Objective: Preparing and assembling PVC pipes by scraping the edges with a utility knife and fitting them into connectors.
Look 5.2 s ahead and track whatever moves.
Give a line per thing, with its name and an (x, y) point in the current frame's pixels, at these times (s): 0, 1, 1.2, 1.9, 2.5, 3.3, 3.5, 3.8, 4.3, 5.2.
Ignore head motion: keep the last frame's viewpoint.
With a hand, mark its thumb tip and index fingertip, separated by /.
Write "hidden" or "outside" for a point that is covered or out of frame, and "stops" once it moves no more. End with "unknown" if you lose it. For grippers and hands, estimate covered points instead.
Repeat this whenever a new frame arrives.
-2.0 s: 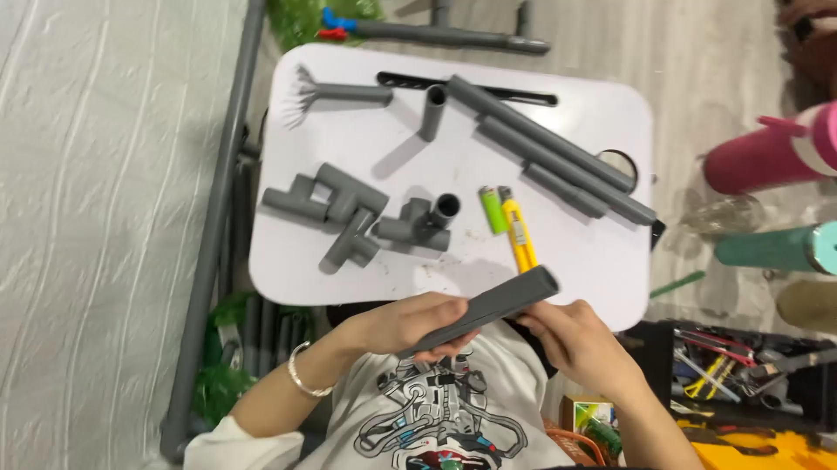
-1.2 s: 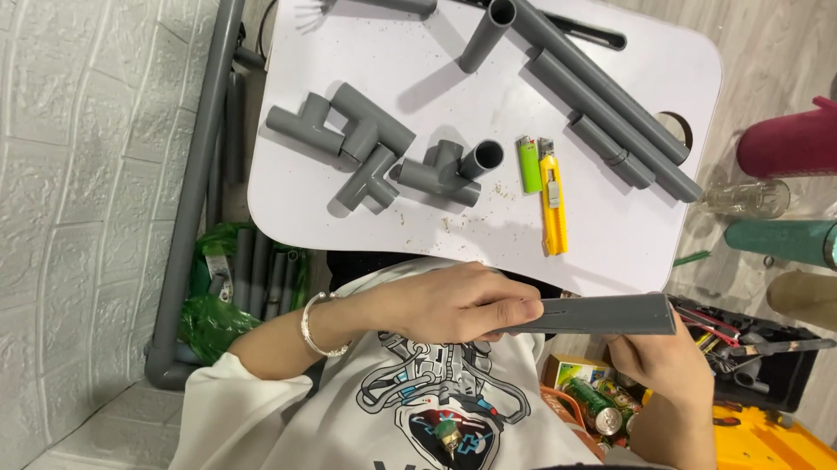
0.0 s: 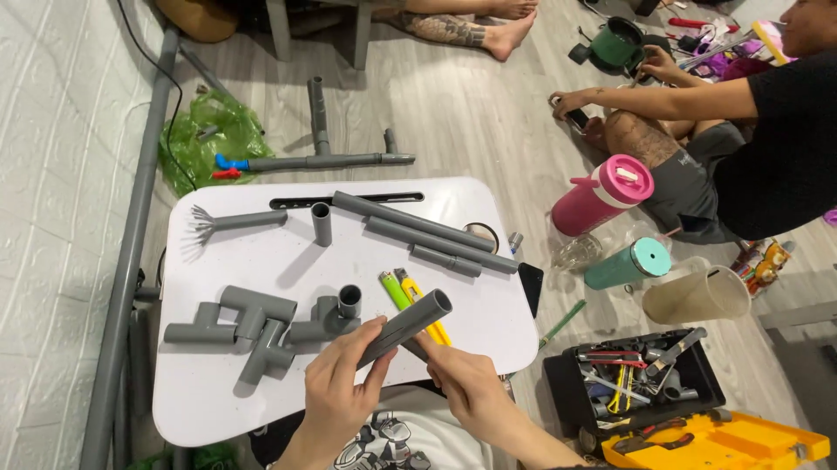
gray PVC pipe with slits: (399, 329) (417, 377) (420, 388) (428, 389) (432, 392) (431, 393) (429, 392) (433, 398) (427, 394) (430, 380)
left hand: (392, 350)/(377, 328) (417, 388)/(394, 370) (395, 388)/(398, 360) (398, 402)/(405, 411) (392, 398)/(393, 425) (400, 402)/(394, 430) (398, 405)/(400, 427) (397, 409)/(403, 432) (398, 402)/(392, 429) (396, 387)/(416, 411)
right hand: (436, 368)/(417, 332) (453, 385)/(441, 381) (451, 387)/(446, 380) (443, 396)/(447, 399) (439, 405)/(448, 408) (464, 403)/(452, 407) (458, 401)/(454, 410) (447, 412)/(453, 419) (467, 398)/(458, 415) (469, 401)/(454, 396)

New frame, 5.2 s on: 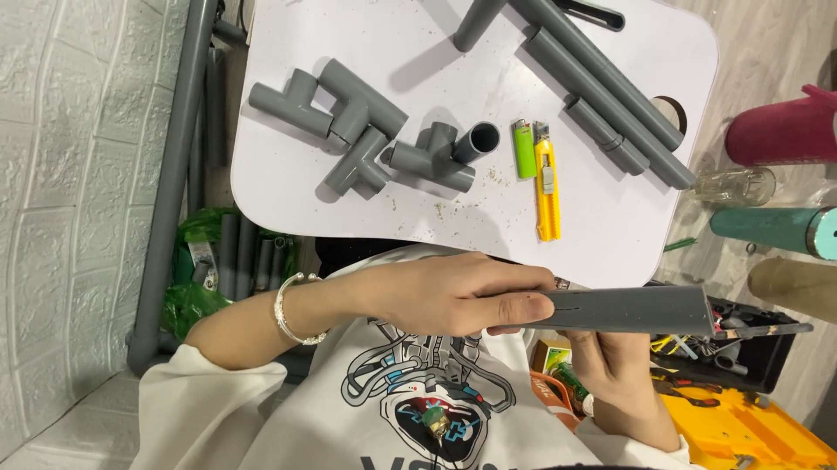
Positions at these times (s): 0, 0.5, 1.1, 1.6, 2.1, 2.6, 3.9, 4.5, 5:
gray PVC pipe with slits: (588, 311) (581, 329) (611, 284) (587, 236) (607, 257) (628, 286) (522, 225) (500, 222) (489, 216)
left hand: (544, 302)/(543, 329) (540, 321)/(503, 343) (568, 298)/(589, 240) (545, 258)/(556, 214) (555, 273)/(569, 242) (560, 293)/(585, 266) (502, 222)/(506, 198) (488, 204)/(489, 194) (482, 205)/(475, 192)
right hand: (572, 318)/(553, 303) (566, 321)/(571, 342) (597, 287)/(563, 282) (581, 309)/(589, 252) (580, 307)/(598, 276) (575, 309)/(590, 334) (530, 286)/(525, 265) (532, 290)/(509, 247) (549, 286)/(504, 237)

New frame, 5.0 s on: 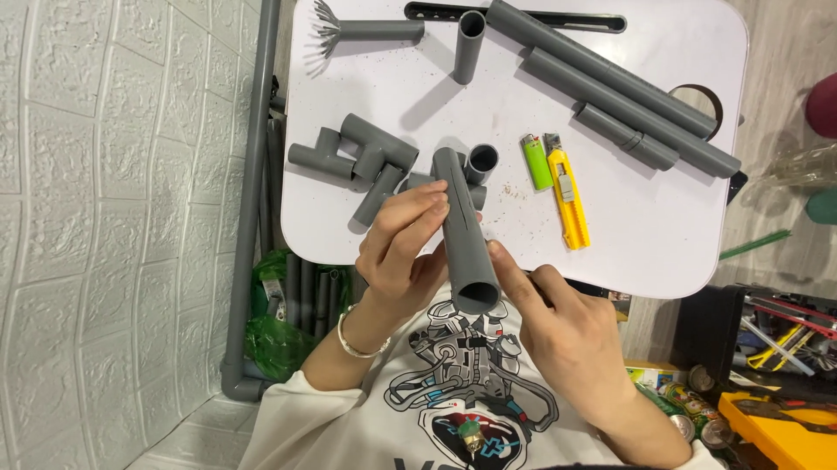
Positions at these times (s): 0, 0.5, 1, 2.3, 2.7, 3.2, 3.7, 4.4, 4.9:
gray PVC pipe with slits: (463, 230) (463, 229) (467, 228) (462, 227) (494, 294) (582, 363) (619, 338) (639, 308) (661, 329)
left hand: (459, 220)/(443, 210) (465, 219)/(440, 211) (452, 220)/(446, 211) (462, 226)/(439, 213) (486, 288)/(490, 239) (545, 389)/(563, 300) (589, 369)/(564, 280) (579, 333)/(603, 248) (591, 348)/(624, 281)
right hand: (559, 294)/(498, 248) (564, 294)/(498, 247) (571, 312)/(501, 248) (563, 310)/(496, 244) (572, 326)/(543, 271) (579, 324)/(575, 319) (542, 272)/(559, 270) (576, 250)/(570, 242) (596, 262)/(584, 275)

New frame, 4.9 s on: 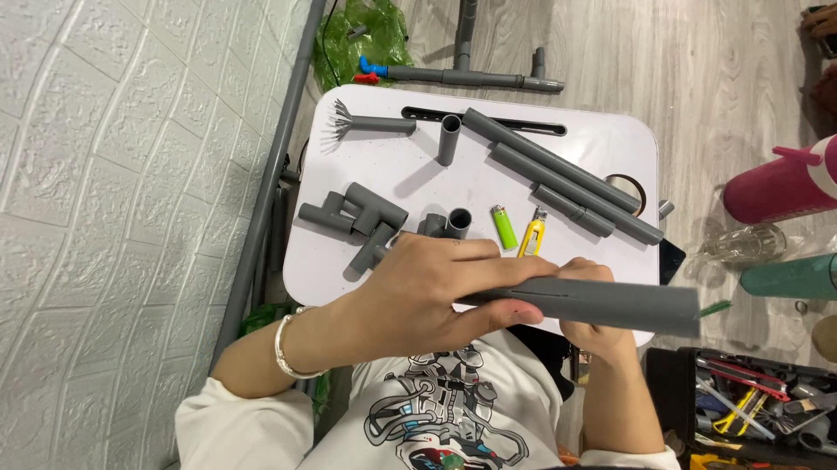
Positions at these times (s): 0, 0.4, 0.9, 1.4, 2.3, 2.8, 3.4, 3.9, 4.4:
gray PVC pipe with slits: (575, 300) (506, 245) (484, 229) (457, 196) (477, 238) (491, 223) (527, 322) (543, 340) (482, 290)
metal hacksaw blade: hidden (529, 278) (521, 268) (489, 246) (510, 273) (515, 266) hidden hidden (527, 297)
left hand: (530, 312)/(553, 274) (469, 265)/(486, 236) (464, 240)/(453, 261) (441, 216)/(448, 241) (455, 254)/(447, 265) (460, 253)/(460, 242) (496, 347)/(491, 297) (514, 365)/(514, 294) (472, 289)/(484, 253)
right hand: (551, 294)/(544, 310) (538, 292)/(519, 280) (552, 298)/(536, 256) (506, 286)/(503, 243) (541, 304)/(517, 258) (530, 295)/(528, 262) (521, 304)/(503, 264) (530, 317)/(524, 317) (523, 304)/(554, 305)

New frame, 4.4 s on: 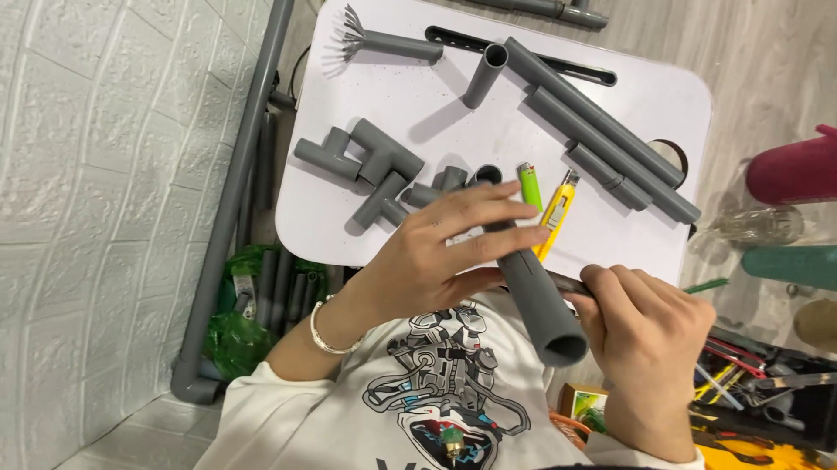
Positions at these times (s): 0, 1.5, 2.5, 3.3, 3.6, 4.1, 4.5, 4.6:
gray PVC pipe with slits: (526, 278) (500, 292) (491, 278) (448, 159) (438, 158) (407, 196) (398, 192) (408, 200)
metal hacksaw blade: (568, 283) (552, 292) (611, 287) (490, 246) (487, 259) (464, 284) (465, 299) (471, 305)
left hand: (513, 275)/(535, 235) (483, 307)/(520, 274) (487, 289)/(511, 275) (426, 223)/(426, 160) (445, 226)/(420, 157) (404, 248)/(391, 234) (405, 249)/(388, 230) (410, 254)/(391, 236)
right hand: (567, 295)/(594, 293) (542, 286)/(598, 315) (537, 266)/(572, 291) (500, 276)/(519, 227) (550, 315)/(549, 314) (525, 327)/(530, 333) (526, 343)/(528, 348) (532, 347)/(534, 355)

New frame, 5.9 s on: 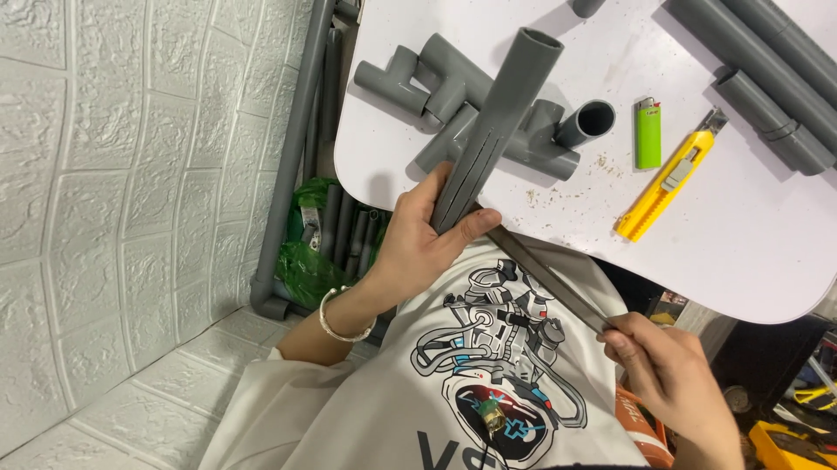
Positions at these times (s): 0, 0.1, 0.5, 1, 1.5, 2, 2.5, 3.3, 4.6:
gray PVC pipe with slits: (493, 131) (494, 138) (521, 182) (480, 120) (482, 108) (486, 105) (487, 110) (825, 448) (775, 264)
metal hacksaw blade: (549, 279) (550, 281) (577, 287) (544, 265) (541, 263) (533, 264) (537, 261) hidden (634, 288)
left hand: (496, 215)/(480, 195) (501, 220)/(477, 198) (506, 244)/(470, 230) (486, 195)/(479, 174) (491, 189)/(478, 171) (498, 193)/(479, 174) (502, 195)/(475, 184) (641, 408)/(729, 351) (622, 292)/(678, 249)
right hand: (613, 339)/(606, 343) (615, 338)/(607, 345) (658, 339)/(653, 344) (607, 331)/(603, 337) (595, 327)/(587, 331) (583, 329)/(576, 328) (586, 322)/(579, 325) (634, 339)/(622, 299) (642, 304)/(627, 332)

